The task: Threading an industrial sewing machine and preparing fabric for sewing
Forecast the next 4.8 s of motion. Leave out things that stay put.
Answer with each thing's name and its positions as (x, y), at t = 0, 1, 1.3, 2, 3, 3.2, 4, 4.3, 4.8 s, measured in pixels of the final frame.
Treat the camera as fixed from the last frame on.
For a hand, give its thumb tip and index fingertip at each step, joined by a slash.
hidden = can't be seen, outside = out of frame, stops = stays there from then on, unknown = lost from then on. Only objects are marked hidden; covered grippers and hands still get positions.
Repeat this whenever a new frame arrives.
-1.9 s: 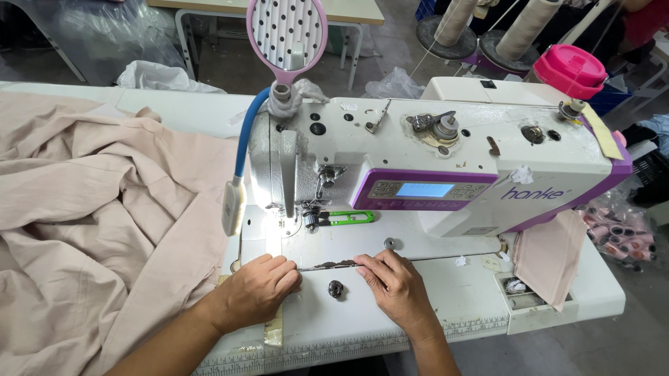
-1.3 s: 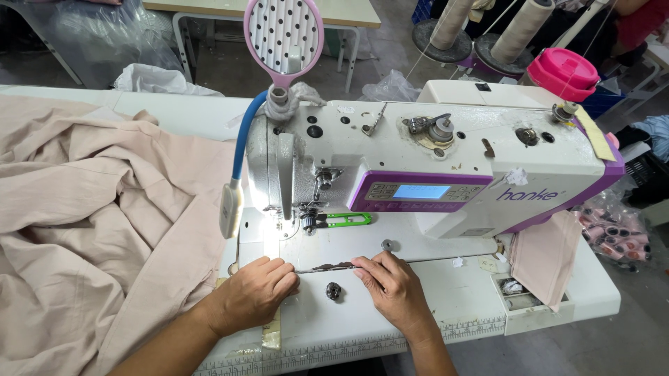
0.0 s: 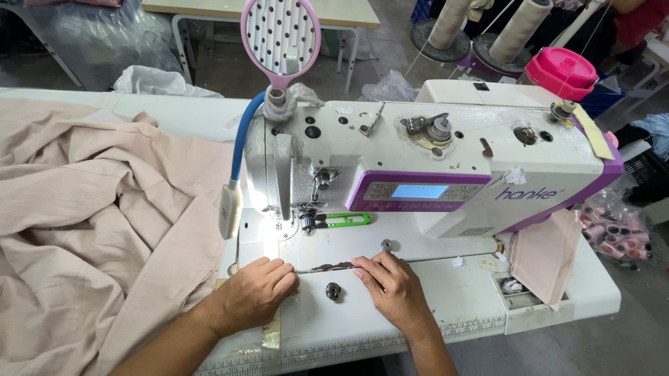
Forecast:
green thread snips: (342, 219) (342, 219) (342, 219) (342, 219) (342, 219) (342, 219) (342, 219) (334, 226) (416, 262)
right hand: (358, 271)/(355, 261) (358, 271)/(355, 261) (358, 271)/(354, 260) (359, 271)/(355, 260) (358, 270)/(354, 260) (358, 270)/(355, 260) (351, 250)/(350, 236) (342, 233)/(335, 220) (408, 266)/(406, 241)

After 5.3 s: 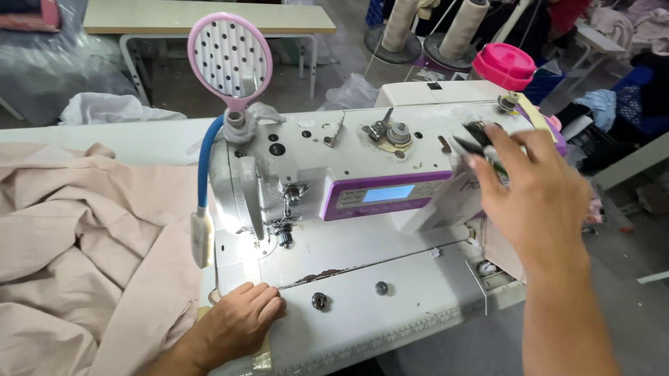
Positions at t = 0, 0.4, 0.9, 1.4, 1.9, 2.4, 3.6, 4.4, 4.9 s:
green thread snips: (487, 159) (470, 126) (414, 130) (441, 105) (409, 277) (409, 302) (323, 302) (319, 321) (296, 346)
dark metal bobbin case: (320, 301) (320, 301) (320, 301) (320, 301) (320, 301) hidden (276, 305) (263, 314) (262, 307)
bobbin wound with pale thread: (398, 131) (398, 131) (392, 128) (387, 205) (382, 274) (382, 299) hidden hidden hidden
left hand: (281, 307)/(273, 315) (279, 303)/(271, 315) (284, 307)/(273, 316) (279, 316)/(277, 324) outside (329, 308)/(324, 290) (290, 314)/(272, 295) (273, 318)/(252, 291) (265, 311)/(260, 288)
right hand: (474, 159)/(489, 135) (464, 122)/(469, 109) (391, 134)/(398, 119) (424, 108)/(421, 107) (387, 279)/(380, 255) (390, 306)/(380, 285) (299, 306)/(285, 298) (299, 313)/(291, 314) (292, 335)/(270, 342)

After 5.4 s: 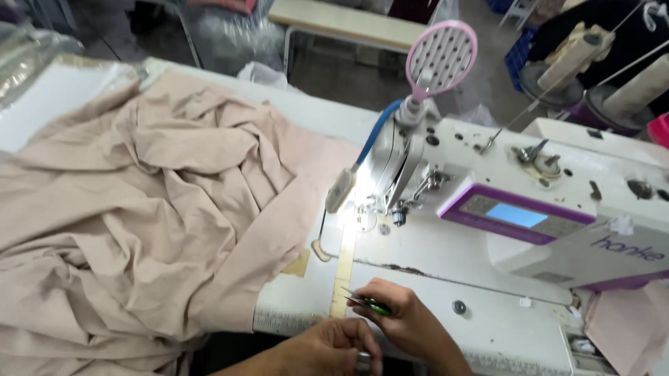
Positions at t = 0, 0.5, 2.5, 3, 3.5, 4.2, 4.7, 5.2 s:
green thread snips: (371, 305) (423, 281) (432, 267) stops
dark metal bobbin case: (362, 361) outside hidden hidden hidden hidden hidden hidden
left hand: (358, 359)/(369, 355) outside unknown
right hand: (356, 313)/(353, 309) (414, 292)/(424, 264) (413, 309)/(406, 293) (415, 313)/(402, 305) (415, 304)/(410, 288) (397, 279)/(401, 264) stops

